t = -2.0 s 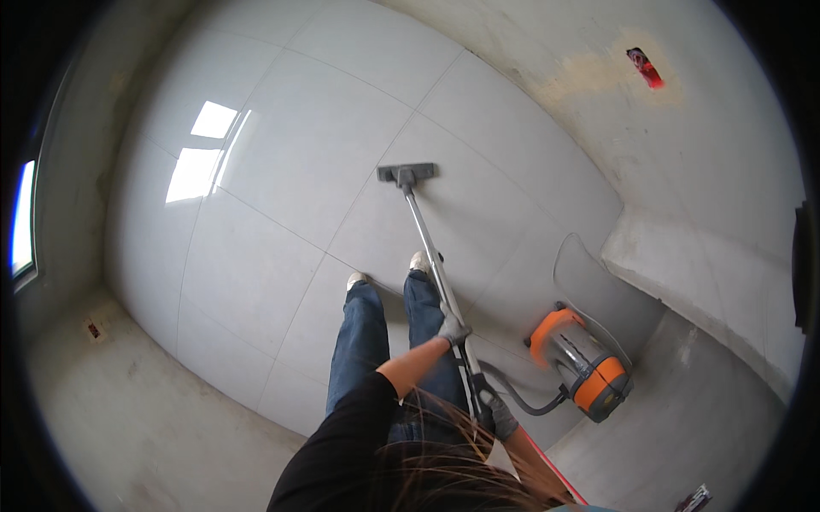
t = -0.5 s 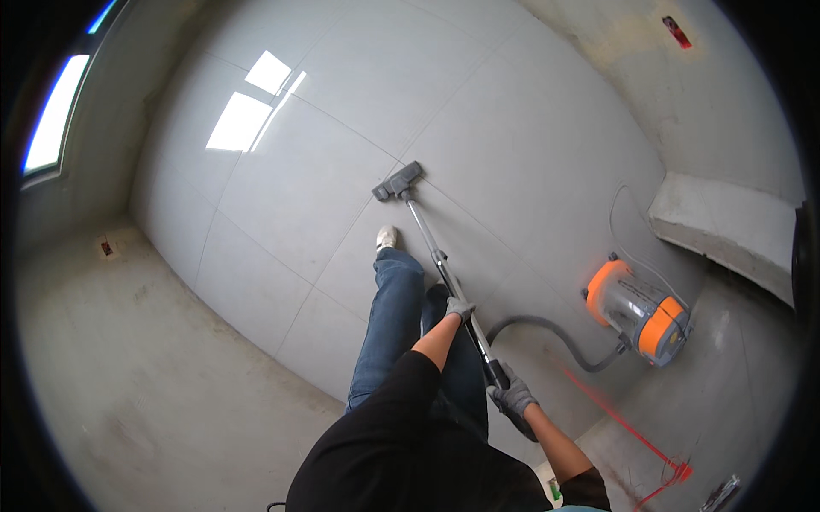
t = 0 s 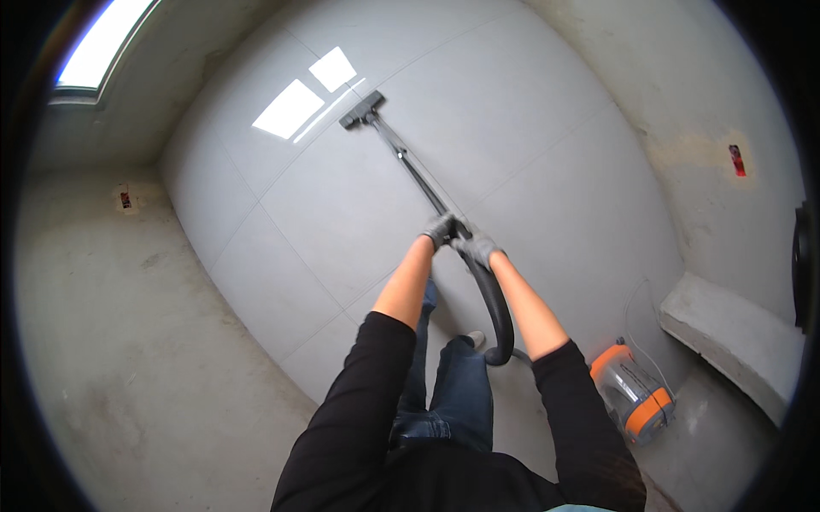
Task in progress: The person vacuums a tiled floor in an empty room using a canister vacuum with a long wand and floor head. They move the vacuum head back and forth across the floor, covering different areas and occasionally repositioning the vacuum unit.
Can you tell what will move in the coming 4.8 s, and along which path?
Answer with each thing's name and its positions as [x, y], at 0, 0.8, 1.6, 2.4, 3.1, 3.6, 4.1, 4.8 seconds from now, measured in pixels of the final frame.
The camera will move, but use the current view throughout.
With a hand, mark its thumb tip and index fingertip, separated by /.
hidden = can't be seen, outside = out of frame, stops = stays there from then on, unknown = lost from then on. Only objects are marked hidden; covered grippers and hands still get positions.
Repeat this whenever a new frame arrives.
metal vacuum wand with floor head: [413, 169] [486, 320] [363, 172] [459, 351] [312, 230] [360, 323] [425, 391] [246, 254]
left hand: [454, 214]/[456, 220] [529, 379]/[524, 372] [404, 209]/[373, 201] [513, 393]/[505, 391] [353, 274]/[343, 267] [396, 355]/[376, 336] [466, 418]/[448, 411] [288, 277]/[270, 272]
right hand: [451, 246]/[460, 220] [537, 433]/[548, 410] [402, 260]/[412, 235] [513, 449]/[521, 422] [334, 306]/[346, 279] [393, 415]/[405, 391] [463, 492]/[476, 471] [270, 309]/[281, 293]

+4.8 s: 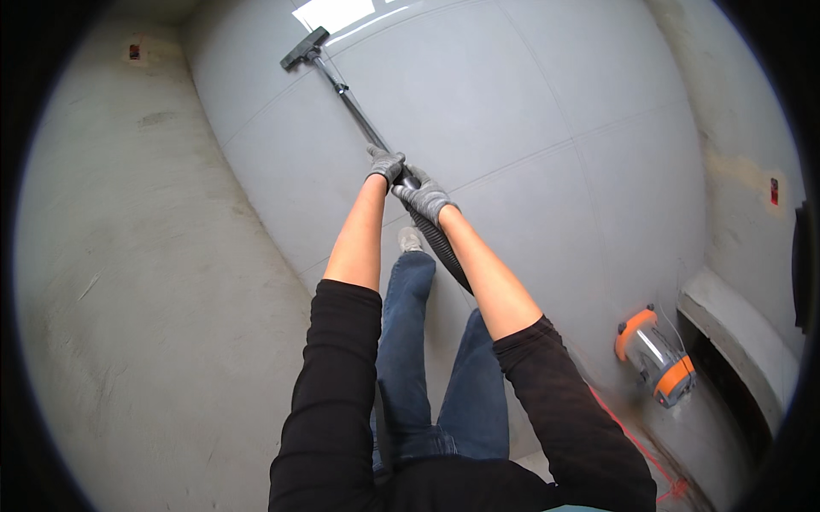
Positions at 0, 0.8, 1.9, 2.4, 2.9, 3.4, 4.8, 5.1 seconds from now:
metal vacuum wand with floor head: [352, 108] [502, 331] [502, 270] [515, 230] [521, 317] [346, 131] [424, 309] [354, 241]
left hand: [403, 155]/[364, 148] [523, 372]/[506, 362] [517, 325]/[504, 314] [516, 274]/[504, 264] [541, 360]/[527, 358] [392, 168]/[373, 166] [481, 347]/[453, 338] [411, 280]/[386, 270]
right hand: [394, 189]/[404, 171] [535, 455]/[547, 434] [521, 405]/[538, 382] [541, 348]/[546, 333] [558, 447]/[569, 424] [400, 225]/[417, 200] [484, 420]/[494, 397] [401, 346]/[419, 324]

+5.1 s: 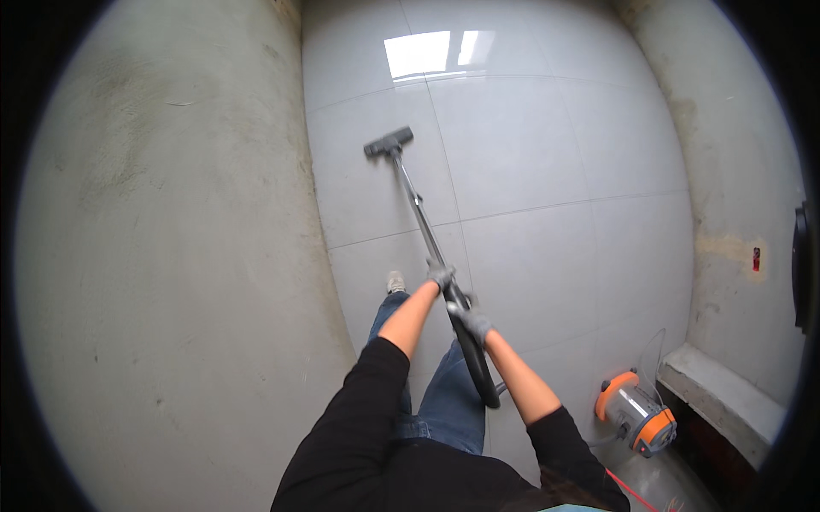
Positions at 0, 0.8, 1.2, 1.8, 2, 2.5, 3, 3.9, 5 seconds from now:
metal vacuum wand with floor head: [422, 218] [445, 305] [453, 327] [474, 318] [491, 364] [406, 216] [361, 215] [361, 225] [365, 215]
left hand: [452, 270]/[429, 260] [471, 359]/[458, 356] [467, 354]/[454, 350] [486, 349]/[468, 337] [503, 399]/[488, 388] [426, 245]/[407, 245] [382, 254]/[359, 240] [383, 269]/[369, 254] [386, 261]/[362, 243]
right hand: [447, 306]/[461, 297] [473, 420]/[489, 400] [476, 436]/[489, 423] [502, 423]/[510, 409] [512, 471]/[522, 454] [435, 309]/[446, 293] [378, 310]/[397, 289] [366, 313]/[387, 297] [379, 312]/[398, 299]

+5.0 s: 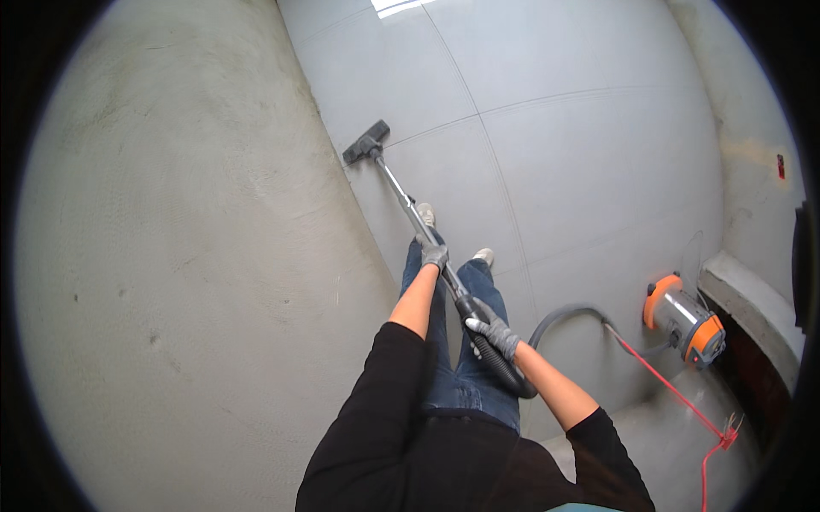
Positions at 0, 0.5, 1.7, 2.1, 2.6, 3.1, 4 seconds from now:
metal vacuum wand with floor head: [415, 218] [436, 197] [494, 141] [557, 115] [520, 117] [604, 80] [522, 104]
left hand: [443, 248]/[413, 235] [479, 217]/[486, 223] [508, 328]/[511, 323] [540, 302]/[543, 304] [574, 271]/[575, 272] [620, 276]/[620, 276] [590, 291]/[578, 291]
right hand: [467, 323]/[474, 299] [534, 280]/[525, 238] [605, 143]/[580, 121] [660, 108]/[643, 99] [600, 100]/[582, 88] [693, 70]/[681, 65] [586, 97]/[587, 97]

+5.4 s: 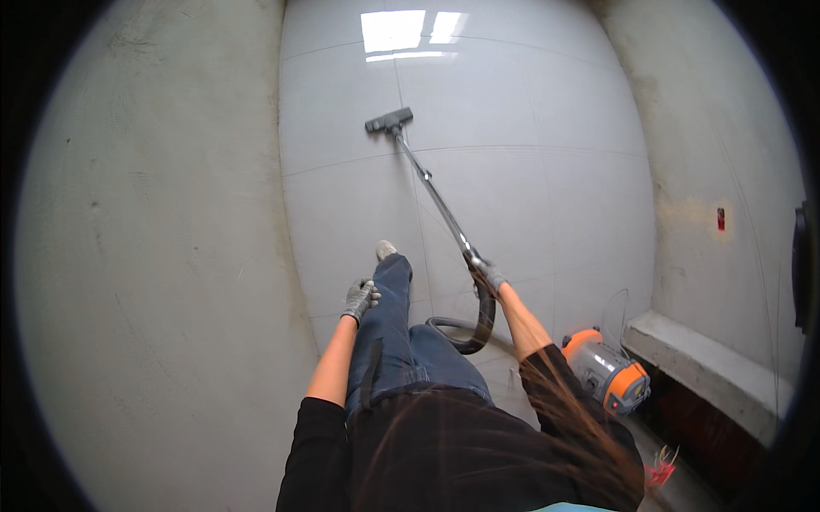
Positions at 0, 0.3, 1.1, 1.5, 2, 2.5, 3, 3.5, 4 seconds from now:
metal vacuum wand with floor head: [432, 191] [485, 316] [481, 295] [488, 271] [489, 423] [483, 376] [494, 280] [494, 417] [513, 306]
left hand: [371, 282]/[371, 281] [401, 344]/[399, 341] [385, 374]/[383, 371] [379, 377]/[378, 374] [437, 415]/[436, 410] [422, 411]/[421, 407] [373, 381]/[368, 375] [442, 421]/[441, 416] [401, 383]/[397, 378]
right hand: [475, 261]/[475, 268] [515, 388]/[512, 390] [494, 361]/[494, 351] [491, 335]/[497, 325] [496, 496]/[505, 485] [491, 451]/[498, 438] [492, 339]/[501, 325] [487, 497]/[499, 485] [501, 396]/[512, 380]

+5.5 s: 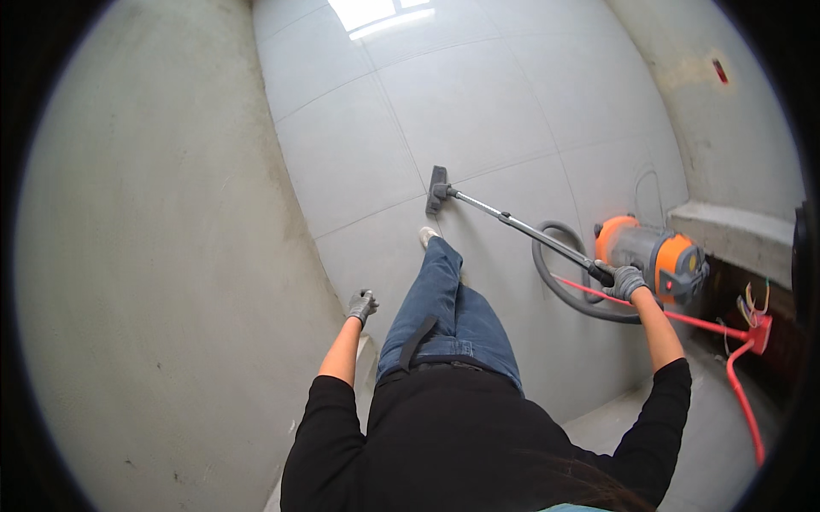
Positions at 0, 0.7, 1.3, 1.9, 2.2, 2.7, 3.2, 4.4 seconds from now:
metal vacuum wand with floor head: [518, 224] [458, 220] [395, 264] [362, 273] [345, 264] [351, 250] [344, 221] [363, 154]
left hand: [369, 290]/[370, 291] [456, 290]/[457, 291] [449, 339]/[447, 339] [418, 336]/[418, 337] [394, 342]/[395, 343] [394, 326]/[397, 327] [390, 303]/[391, 304] [433, 294]/[435, 294]
right hand: [606, 294]/[599, 262] [538, 214]/[522, 198] [455, 250]/[458, 240] [414, 258]/[423, 249] [395, 243]/[403, 235] [402, 227]/[412, 219] [391, 185]/[403, 179] [418, 111]/[431, 106]

